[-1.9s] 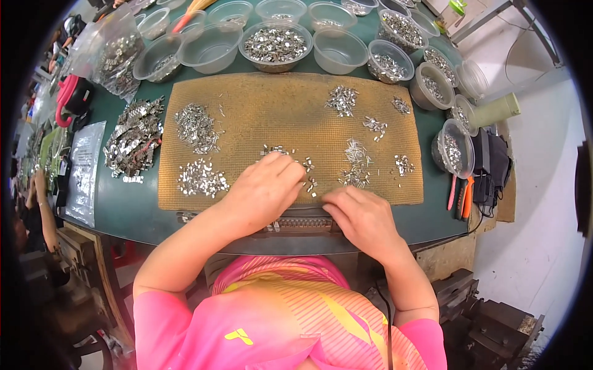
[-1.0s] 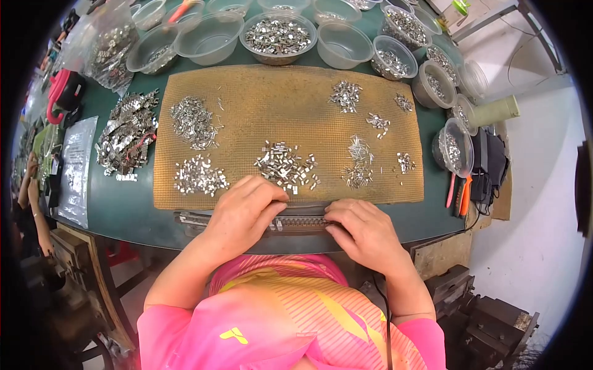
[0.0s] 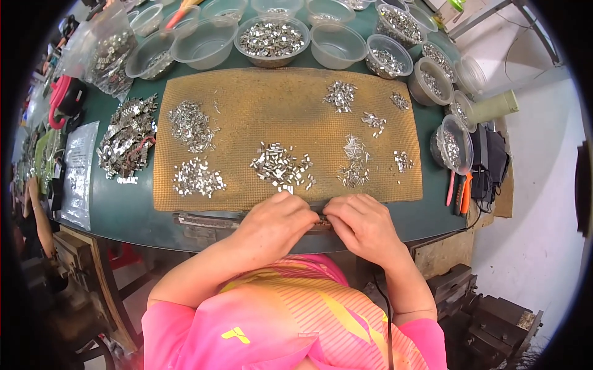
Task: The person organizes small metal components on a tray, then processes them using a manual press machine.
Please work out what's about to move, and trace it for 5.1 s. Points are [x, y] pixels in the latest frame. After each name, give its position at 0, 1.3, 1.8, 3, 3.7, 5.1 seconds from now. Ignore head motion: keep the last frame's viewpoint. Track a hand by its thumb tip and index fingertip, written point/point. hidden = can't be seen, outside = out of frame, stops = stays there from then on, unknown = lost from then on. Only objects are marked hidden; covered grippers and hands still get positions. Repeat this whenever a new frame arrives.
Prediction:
left hand: [305, 228]/[313, 220] [296, 174]/[294, 167] [302, 221]/[302, 214] [285, 204]/[292, 197] [289, 196]/[291, 190] [278, 213]/[281, 206]
right hand: [331, 218]/[328, 210] [318, 225]/[320, 215] [312, 193]/[318, 186] [318, 225]/[317, 217] [316, 227]/[316, 220] [304, 226]/[305, 217]

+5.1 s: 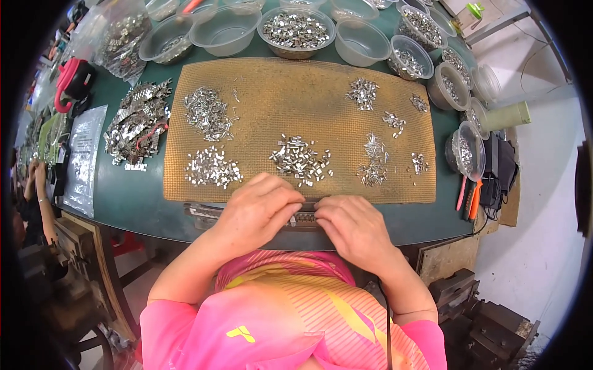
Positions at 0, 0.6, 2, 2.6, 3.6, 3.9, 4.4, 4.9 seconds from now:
hinged metal jig cover bar: [217, 213] [217, 213] [217, 213] [217, 213] [217, 213] [217, 213] [217, 213] [229, 215]
left hand: [294, 208]/[298, 200] [302, 192]/[298, 182] [287, 210]/[286, 202] [297, 222]/[301, 215] [292, 218]/[295, 208] [292, 216]/[295, 209] [255, 209]/[258, 200] [210, 220]/[199, 202]
right hand: [320, 222]/[322, 213] [331, 178]/[337, 174] [320, 215]/[321, 205] [317, 190]/[320, 185] [336, 221]/[338, 210] [323, 223]/[332, 206] [350, 220]/[356, 211] [346, 219]/[353, 208]

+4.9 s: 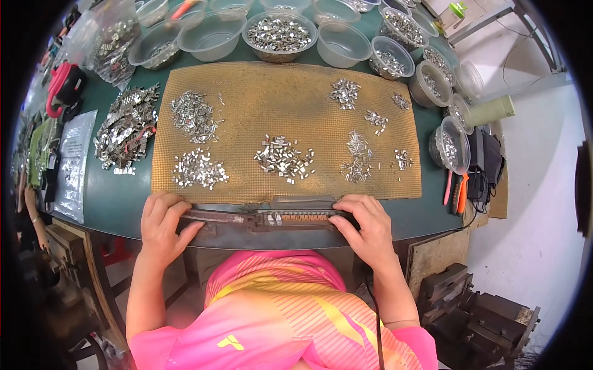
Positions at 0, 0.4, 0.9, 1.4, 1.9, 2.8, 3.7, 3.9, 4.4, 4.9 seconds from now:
hinged metal jig cover bar: [216, 216] [224, 247] [301, 218] [304, 220] [298, 224] stops
left hand: [198, 224]/[186, 205] [225, 280]/[200, 260] [311, 235]/[323, 213] [265, 232]/[267, 210] [271, 236]/[271, 216] [261, 214]/[259, 199] [223, 120]/[218, 116] [228, 144]/[220, 140] [238, 185]/[240, 172] [257, 201]/[258, 195]
right hand: [333, 217]/[339, 206] [360, 214]/[361, 205] [354, 220]/[354, 205] [342, 240]/[344, 220] [346, 229]/[342, 201] [353, 125]/[357, 122] [341, 224]/[342, 219] [337, 229]/[338, 222] [340, 230]/[335, 225] [367, 175]/[368, 165]

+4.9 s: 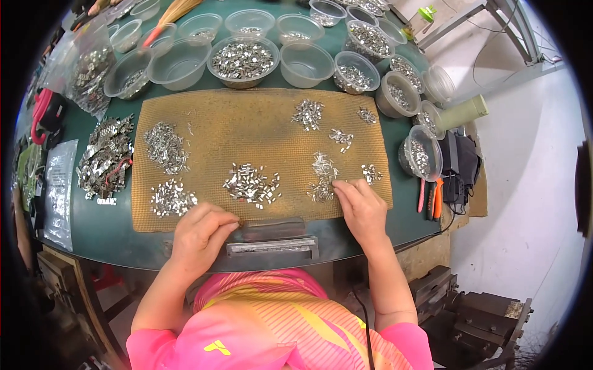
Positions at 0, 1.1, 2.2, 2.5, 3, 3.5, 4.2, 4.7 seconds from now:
left hand: [232, 225]/[232, 219] [258, 257]/[261, 249] [187, 162]/[184, 159] [188, 161]/[185, 158] [182, 161]/[178, 156] [206, 196]/[209, 186] [249, 233]/[250, 226] [263, 253]/[263, 247]
right hand: [338, 191]/[338, 181] [342, 207]/[345, 202] [312, 246]/[315, 238] [306, 249]/[308, 241] [313, 240]/[311, 233] [339, 185]/[342, 182] [347, 203]/[348, 198] [347, 205]/[347, 202]

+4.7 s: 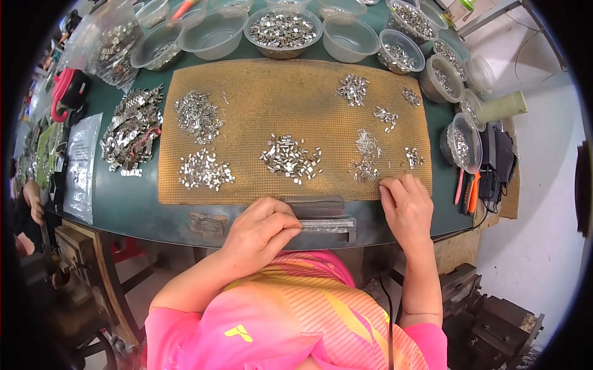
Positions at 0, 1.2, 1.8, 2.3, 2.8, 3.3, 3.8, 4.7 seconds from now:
left hand: [295, 232]/[295, 226] [297, 236]/[301, 221] [295, 236]/[298, 224] [295, 235]/[298, 223] [229, 161]/[226, 148] [217, 135]/[215, 129] [231, 173]/[231, 164] [262, 200]/[262, 191]
right hand: [384, 189]/[385, 185] [337, 231]/[337, 224] [354, 222]/[355, 213] [380, 177]/[377, 171] [383, 177]/[385, 171] [385, 179]/[387, 177] [337, 230]/[339, 223] [341, 232]/[342, 224]

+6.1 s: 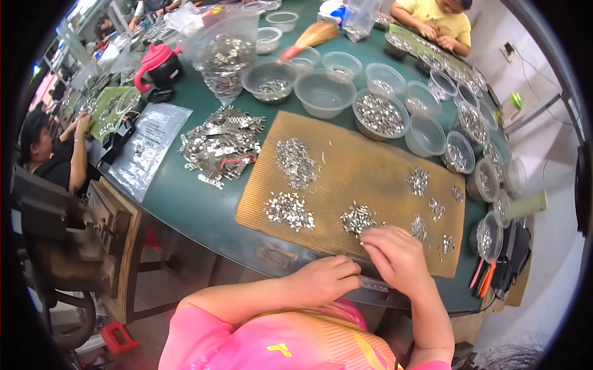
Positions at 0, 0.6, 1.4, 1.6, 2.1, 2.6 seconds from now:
left hand: [348, 288]/[356, 281] [330, 267]/[336, 258] [313, 250]/[319, 227] [307, 228]/[315, 209] [311, 191]/[317, 183] [321, 190]/[321, 185]
right hand: [369, 247]/[367, 239] [314, 192]/[304, 182] [343, 196]/[338, 185] [337, 204]/[327, 193] [338, 189]/[338, 181] [352, 193]/[355, 189]

